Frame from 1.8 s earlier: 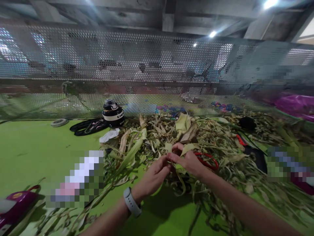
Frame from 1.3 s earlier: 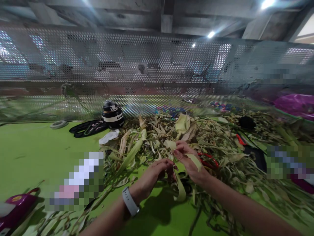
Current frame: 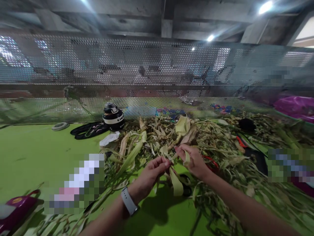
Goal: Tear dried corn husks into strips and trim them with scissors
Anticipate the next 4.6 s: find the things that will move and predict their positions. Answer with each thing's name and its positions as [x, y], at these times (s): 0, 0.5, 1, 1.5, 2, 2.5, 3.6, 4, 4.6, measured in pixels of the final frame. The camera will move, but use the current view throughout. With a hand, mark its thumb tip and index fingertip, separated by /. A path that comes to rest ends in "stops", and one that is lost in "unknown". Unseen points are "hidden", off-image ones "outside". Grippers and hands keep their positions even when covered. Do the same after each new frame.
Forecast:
knotted corn husk strip: [173, 165] [162, 156] [158, 155] [159, 156] [166, 158] [167, 158] [164, 156] [167, 157] [169, 158]
left hand: [170, 164]/[170, 168] [159, 153]/[162, 146] [153, 148]/[153, 148] [158, 152]/[158, 147] [162, 160]/[164, 157] [164, 160]/[166, 155] [162, 154]/[159, 153] [169, 165]/[168, 162] [170, 162]/[167, 157]
right hand: [176, 149]/[182, 159] [174, 153]/[166, 155] [167, 158]/[167, 168] [167, 168]/[170, 170] [176, 148]/[176, 152] [174, 151]/[174, 155] [168, 157]/[169, 160] [170, 158]/[170, 161] [172, 154]/[172, 157]

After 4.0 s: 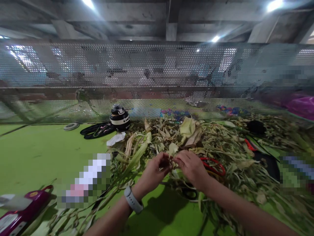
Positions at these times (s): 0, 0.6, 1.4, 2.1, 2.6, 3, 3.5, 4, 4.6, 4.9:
left hand: [174, 166]/[172, 163] [175, 163]/[172, 158] [164, 154]/[160, 151] [168, 157]/[169, 150] [172, 162]/[174, 157] [167, 157]/[168, 155] [172, 162]/[172, 158] [172, 162]/[173, 157] stops
right hand: [175, 160]/[175, 162] [176, 155]/[177, 158] [176, 162]/[172, 153] [174, 166]/[171, 164] [178, 156]/[178, 158] [181, 153]/[177, 146] [176, 160]/[181, 156] [178, 154]/[179, 157] [178, 157]/[179, 156] [178, 160]/[179, 160]

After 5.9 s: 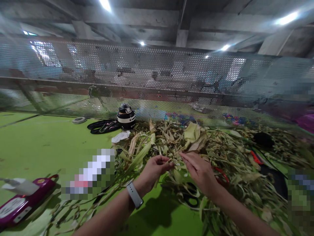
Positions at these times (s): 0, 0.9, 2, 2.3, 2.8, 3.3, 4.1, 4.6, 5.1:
knotted corn husk strip: [174, 161] [177, 166] [177, 170] [179, 174] [190, 187] [187, 184] [183, 173] [175, 166] [173, 163]
left hand: [176, 165]/[171, 162] [182, 171]/[179, 170] [180, 174]/[178, 167] [182, 179]/[181, 177] [191, 193]/[194, 195] [188, 189]/[188, 193] [182, 171]/[179, 179] [175, 162]/[174, 167] [172, 158]/[173, 160]
right hand: [186, 161]/[178, 155] [180, 167]/[177, 160] [178, 167]/[180, 169] [179, 169]/[181, 171] [184, 153]/[185, 159] [178, 161]/[181, 166] [185, 156]/[188, 163] [179, 166]/[184, 173] [177, 170]/[181, 173]

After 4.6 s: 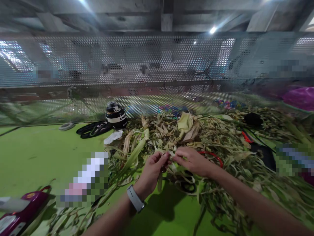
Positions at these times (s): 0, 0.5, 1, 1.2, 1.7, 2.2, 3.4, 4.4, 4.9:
knotted corn husk strip: [169, 158] [167, 155] [165, 156] [164, 157] [173, 157] [175, 162] [171, 163] [177, 168] [172, 164]
left hand: [169, 154]/[168, 158] [165, 151]/[167, 152] [164, 149]/[166, 150] [163, 148]/[165, 150] [175, 159]/[176, 165] [183, 168]/[181, 173] [178, 165]/[176, 170] [179, 169]/[179, 174] [173, 161]/[173, 166]
right hand: [173, 157]/[179, 163] [172, 161]/[176, 163] [164, 177]/[173, 180] [166, 171]/[175, 175] [172, 151]/[172, 158] [172, 153]/[170, 156] [172, 156]/[172, 154] [173, 151]/[176, 156] [172, 158]/[176, 162]

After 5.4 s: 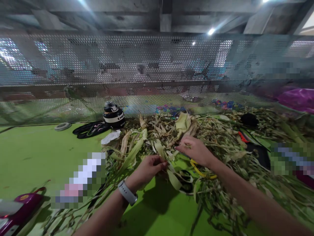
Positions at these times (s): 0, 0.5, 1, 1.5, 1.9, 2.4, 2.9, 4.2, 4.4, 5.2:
knotted corn husk strip: [169, 164] [162, 154] [161, 155] [162, 155] [166, 157] [164, 153] [164, 157] [168, 156] [168, 155] [167, 158]
left hand: [171, 163]/[168, 168] [160, 150]/[161, 150] [160, 149]/[161, 149] [161, 151]/[159, 147] [162, 157]/[164, 154] [165, 152]/[164, 153] [167, 165]/[169, 168] [168, 157]/[164, 157] [167, 154]/[165, 155] [167, 157]/[166, 157]
right hand: [178, 145]/[182, 149] [164, 171]/[166, 169] [166, 166]/[166, 169] [168, 166]/[169, 169] [172, 151]/[174, 155] [174, 151]/[175, 146] [171, 158]/[169, 159] unknown

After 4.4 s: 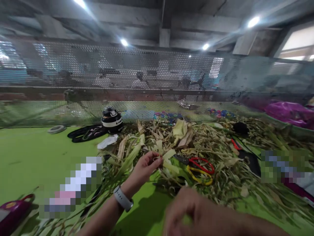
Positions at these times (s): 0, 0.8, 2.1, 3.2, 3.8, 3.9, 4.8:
knotted corn husk strip: [165, 159] [165, 162] [165, 162] [167, 165] [169, 168] [170, 168] [172, 173]
left hand: [165, 159]/[162, 159] [165, 162]/[163, 161] [165, 159]/[163, 162] [166, 163]/[162, 165] [172, 171]/[170, 169] [172, 174]/[168, 169] [170, 179]/[169, 174]
right hand: [172, 207]/[167, 217] [171, 176]/[168, 176] [171, 174]/[168, 170] [175, 165]/[170, 163] [170, 170]/[171, 163] [170, 173]/[170, 166] [173, 175]/[173, 173]

